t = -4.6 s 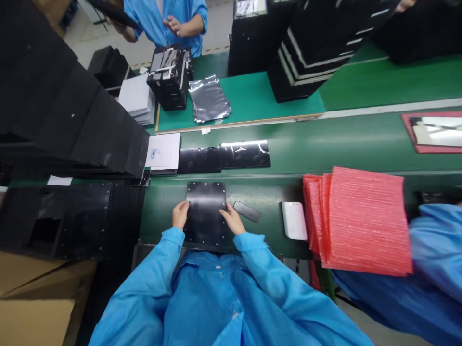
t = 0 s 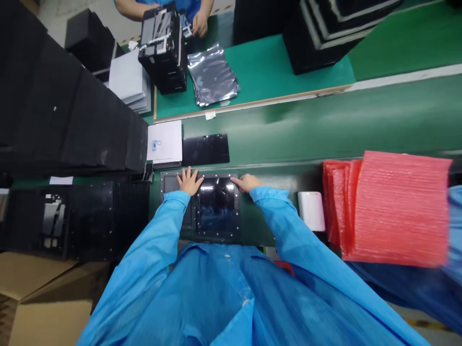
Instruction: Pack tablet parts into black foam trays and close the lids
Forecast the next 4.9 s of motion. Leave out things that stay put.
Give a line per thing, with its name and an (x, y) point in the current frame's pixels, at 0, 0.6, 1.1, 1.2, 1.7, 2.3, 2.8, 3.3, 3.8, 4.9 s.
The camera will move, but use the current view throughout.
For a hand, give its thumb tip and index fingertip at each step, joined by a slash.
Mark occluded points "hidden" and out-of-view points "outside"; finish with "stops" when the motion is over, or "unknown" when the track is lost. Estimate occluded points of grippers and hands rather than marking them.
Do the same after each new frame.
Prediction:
black hinged fixture case: (201, 206) (199, 206) (198, 203) (197, 204) (213, 208) (218, 205) (218, 205) hidden hidden hidden
black hinged fixture case: (94, 219) (94, 219) (94, 219) (94, 219) (94, 219) (94, 219) (104, 218) (212, 213) (215, 204) (207, 212)
left hand: (202, 183)/(197, 173) (217, 241)/(223, 234) (173, 205)/(168, 195) (169, 202)/(162, 194) (221, 250)/(219, 231) (83, 213)/(67, 213) (88, 212)/(74, 216) (193, 203)/(189, 198) (243, 228)/(226, 203) (193, 232)/(189, 201)
right hand: (230, 183)/(238, 193) (223, 187)/(215, 183) (233, 229)/(225, 216) (238, 243)/(228, 226) (226, 210)/(223, 209) (188, 218)/(189, 213) (119, 229)/(131, 212) (221, 212)/(226, 202) (251, 208)/(252, 197) (234, 207)/(228, 209)

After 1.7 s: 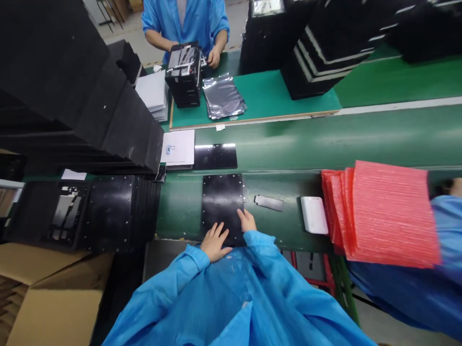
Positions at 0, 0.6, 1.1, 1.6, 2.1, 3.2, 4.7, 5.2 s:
black hinged fixture case: (108, 212) (108, 212) (121, 207) (222, 211) (225, 204) (217, 210) (204, 207) (204, 207)
glossy black tablet screen: hidden hidden hidden hidden hidden (227, 211) (26, 207) (32, 206)
left hand: (231, 247)/(228, 230) (106, 199)/(89, 199) (108, 199)/(93, 204) (204, 201)/(200, 197) (251, 228)/(235, 203) (207, 225)/(203, 197) (22, 215)/(8, 215) (23, 189)/(24, 188)
right hand: (237, 208)/(232, 209) (203, 211)/(202, 209) (137, 216)/(146, 205) (232, 209)/(235, 203) (259, 209)/(259, 200) (244, 205)/(238, 208) unknown

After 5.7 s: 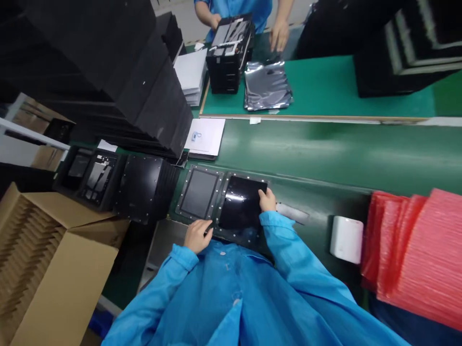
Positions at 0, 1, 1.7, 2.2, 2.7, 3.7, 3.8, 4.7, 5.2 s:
black hinged fixture case: (221, 200) (223, 202) (224, 202) (222, 201) (222, 201) (247, 210) (247, 210) (231, 192) hidden
black hinged fixture case: (139, 187) (139, 187) (139, 187) (139, 187) (139, 187) (139, 187) (139, 187) (175, 199) (247, 209)
left hand: (211, 227)/(214, 221) (231, 190)/(225, 178) (235, 242)/(242, 235) (226, 228)/(231, 220) (192, 183)/(199, 187) (217, 233)/(218, 224) (218, 232)/(219, 226) (168, 200)/(163, 192) (234, 202)/(235, 196)

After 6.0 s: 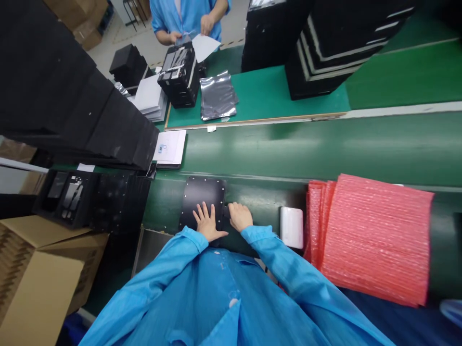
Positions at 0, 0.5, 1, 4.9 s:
black hinged fixture case: (202, 205) (201, 212) (184, 210) hidden
glossy black tablet screen: (73, 197) (73, 197) (73, 197) (72, 173)
glossy black tablet screen: (53, 191) (53, 191) (53, 191) outside
glossy black tablet screen: hidden (207, 210) (196, 213) hidden
flat metal pry tool: (227, 210) (256, 206) (256, 206) hidden
left hand: (225, 234)/(211, 205) (191, 220)/(189, 195) (165, 209)/(162, 191) outside
right hand: (232, 217)/(228, 210) (228, 224)/(225, 207) (199, 206)/(205, 209) (42, 178)/(33, 169)

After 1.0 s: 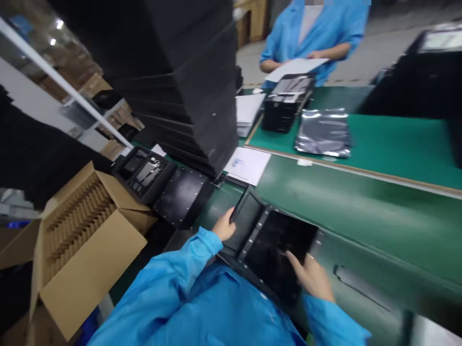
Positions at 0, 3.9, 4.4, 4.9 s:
glossy black tablet screen: (147, 174) (153, 153) (117, 167) (66, 187)
glossy black tablet screen: (131, 165) (79, 165) (102, 247) (84, 265)
left hand: (236, 228)/(235, 207) (62, 177)/(69, 177) (72, 271)/(84, 272) (56, 287)/(78, 282)
right hand: (289, 249)/(288, 253) (136, 149)/(132, 139) unknown

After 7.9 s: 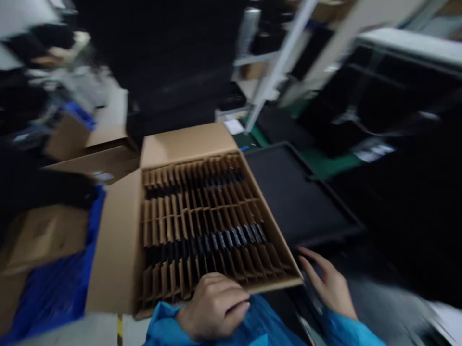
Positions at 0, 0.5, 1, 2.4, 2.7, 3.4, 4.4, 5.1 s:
left hand: (245, 303)/(256, 303) (262, 344)/outside outside outside outside outside outside outside
right hand: (301, 257)/(297, 250) outside outside unknown

